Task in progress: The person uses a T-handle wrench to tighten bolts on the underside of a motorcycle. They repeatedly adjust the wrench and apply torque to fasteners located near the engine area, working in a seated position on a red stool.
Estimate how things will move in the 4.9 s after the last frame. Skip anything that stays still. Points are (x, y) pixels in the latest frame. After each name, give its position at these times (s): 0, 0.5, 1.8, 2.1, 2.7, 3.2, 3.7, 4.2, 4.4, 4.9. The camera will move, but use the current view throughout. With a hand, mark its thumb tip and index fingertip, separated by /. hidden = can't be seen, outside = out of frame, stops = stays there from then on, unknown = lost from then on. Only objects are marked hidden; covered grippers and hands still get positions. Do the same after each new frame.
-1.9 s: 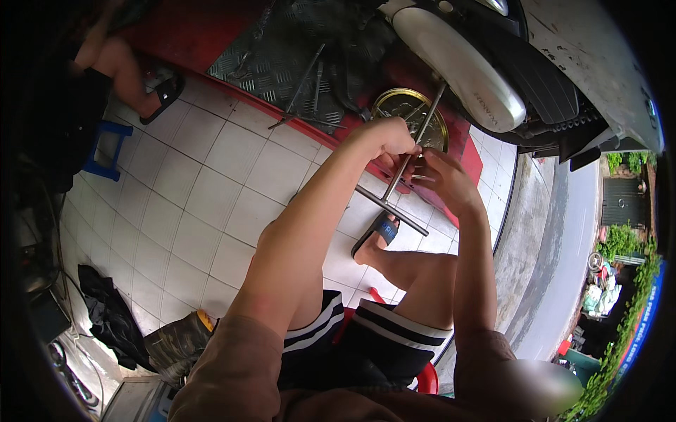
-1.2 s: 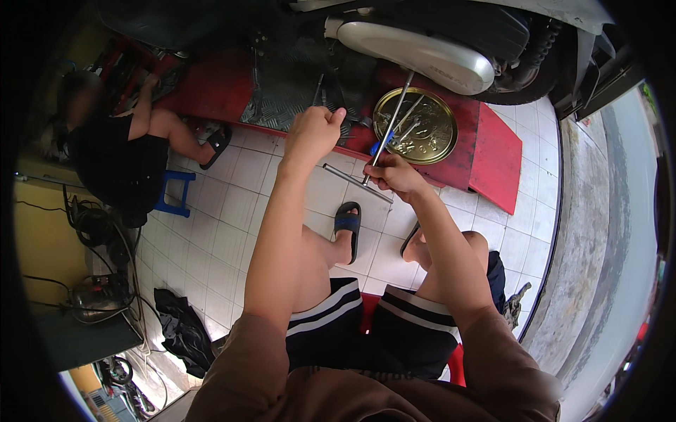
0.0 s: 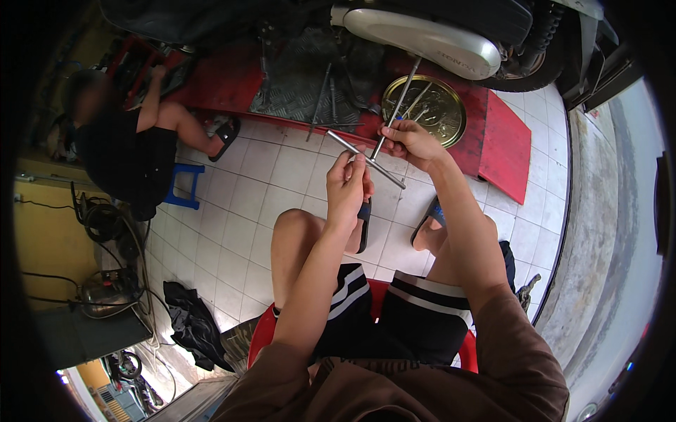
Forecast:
left hand: (363, 155)/(366, 149) (402, 199)/(405, 171) (410, 208)/(412, 170) (394, 181)/(383, 139) (405, 200)/(404, 167) (402, 200)/(391, 168) (374, 146)/(377, 132) (405, 174)/(399, 176) (377, 153)/(414, 174) (372, 150)/(391, 157)
right hand: (381, 128)/(385, 135) (376, 141)/(375, 146) (388, 127)/(390, 134) (389, 125)/(393, 133) (391, 125)/(394, 131) (392, 125)/(391, 129) (382, 142)/(383, 148) (382, 136)/(378, 143) stops

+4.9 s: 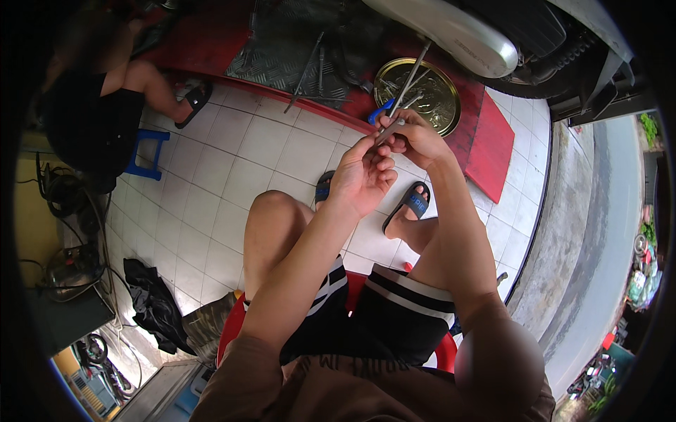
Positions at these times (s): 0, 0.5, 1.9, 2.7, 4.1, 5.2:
steel T-handle wrench: (399, 99) (397, 105) (410, 108) (444, 117) (394, 124) (409, 110)
left hand: (368, 132)/(389, 142) (383, 136)/(391, 147) (376, 162)/(359, 164) (385, 87)/(388, 84) (349, 44)/(347, 43) (408, 38)/(402, 27)
right hand: (382, 117)/(381, 126) (390, 104)/(380, 126) (409, 125)/(405, 127) (448, 124)/(450, 136) (405, 131)/(405, 157) (409, 107)/(403, 127)

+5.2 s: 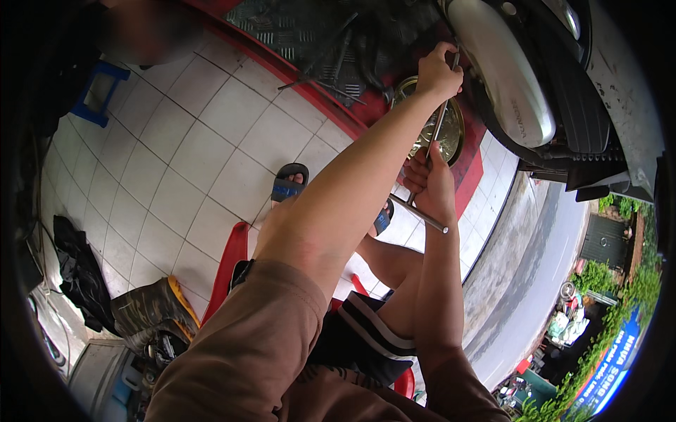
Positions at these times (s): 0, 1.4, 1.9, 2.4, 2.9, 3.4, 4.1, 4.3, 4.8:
steel T-handle wrench: (432, 142) (406, 97) (407, 82) (403, 94) (424, 89) (409, 93) (412, 93) (416, 100) (408, 94)
left hand: (460, 68)/(456, 53) (424, 28)/(414, 37) (332, 141)/(307, 104) (367, 160)/(351, 112) (383, 174)/(376, 121) (366, 180)/(340, 134) (383, 155)/(347, 99) (401, 211)/(413, 164) (409, 206)/(415, 152)
right hand: (436, 141)/(424, 161) (365, 126)/(362, 135) (373, 97)/(361, 100) (372, 110)/(367, 117) (385, 105)/(378, 114) (384, 106)/(381, 115) (384, 104)/(381, 113) (398, 106)/(388, 108) (387, 100)/(377, 105)

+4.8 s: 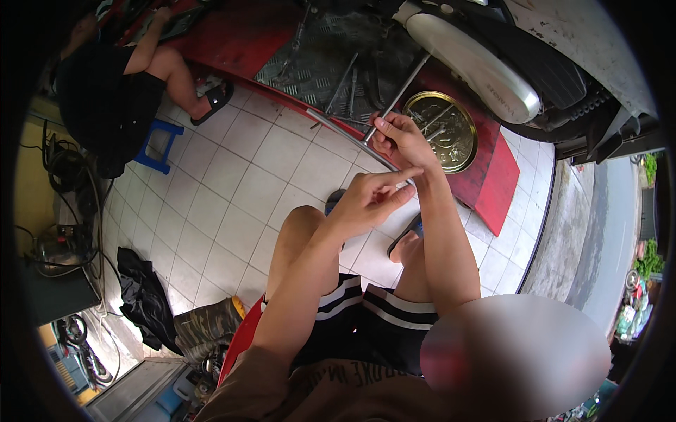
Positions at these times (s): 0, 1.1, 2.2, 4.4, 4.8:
steel T-handle wrench: (388, 109) (390, 111) (387, 109) (395, 112) (388, 123)
left hand: (406, 192)/(404, 150) (384, 156)/(359, 115) (380, 164)/(397, 147) (368, 146)/(364, 156) (359, 168)/(359, 169)
right hand: (375, 118)/(372, 123) (387, 111)/(382, 116) (390, 107)/(384, 110) (370, 129)/(368, 141) (360, 164)/(358, 172)

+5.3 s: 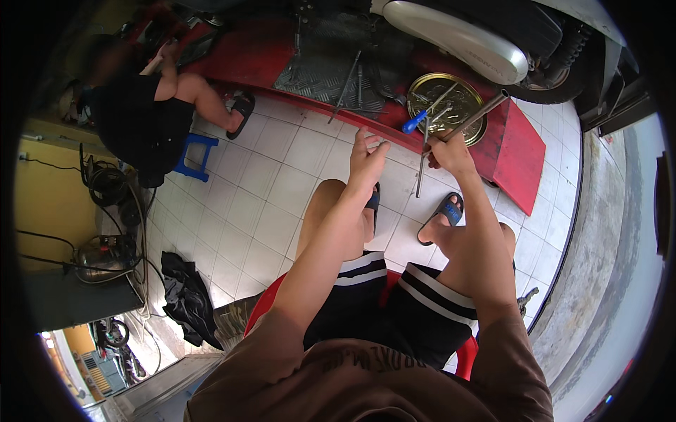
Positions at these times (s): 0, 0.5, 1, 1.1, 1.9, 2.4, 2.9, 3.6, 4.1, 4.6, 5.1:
steel T-handle wrench: (461, 128) (462, 132) (459, 138) (457, 138) (457, 140) (447, 153) (453, 153) (450, 150) (440, 146) (433, 150) (434, 148)
small steel bolt: hidden hidden hidden hidden hidden hidden hidden hidden (413, 80) (390, 67) (399, 69)
right hand: (432, 141)/(429, 151) (440, 139)/(439, 152) (444, 148)/(440, 156) (442, 148)/(437, 156) (442, 154)/(437, 162) (442, 165)/(436, 170) (452, 169)/(450, 184) (450, 170)/(452, 179) (435, 161)/(443, 173) (426, 164)/(438, 173) (426, 163)/(440, 174)

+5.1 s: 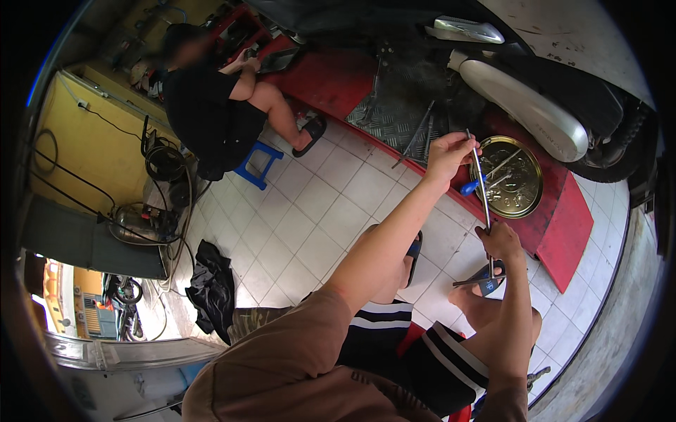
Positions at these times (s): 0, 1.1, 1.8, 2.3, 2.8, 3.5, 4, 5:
steel T-handle wrench: (487, 216) (513, 245) (552, 243) (553, 235) (563, 227) (555, 220) (560, 214) (566, 222)
small steel bolt: (468, 133) (548, 162) (586, 154) (588, 146) (593, 143) hidden hidden hidden
left hand: (471, 141)/(473, 138) (544, 175)/(541, 176) (528, 284)/(508, 298) (530, 283)/(510, 294) (530, 282)/(525, 279) (537, 310)/(551, 287) (513, 293)/(531, 247) (524, 288)/(536, 263)
right hand: (477, 229)/(487, 241) (528, 204)/(556, 175) (576, 172)/(586, 160) (578, 167)/(587, 155) (554, 236)/(546, 237) (534, 232)/(525, 232) (545, 225)/(538, 226) (554, 239)/(544, 237)

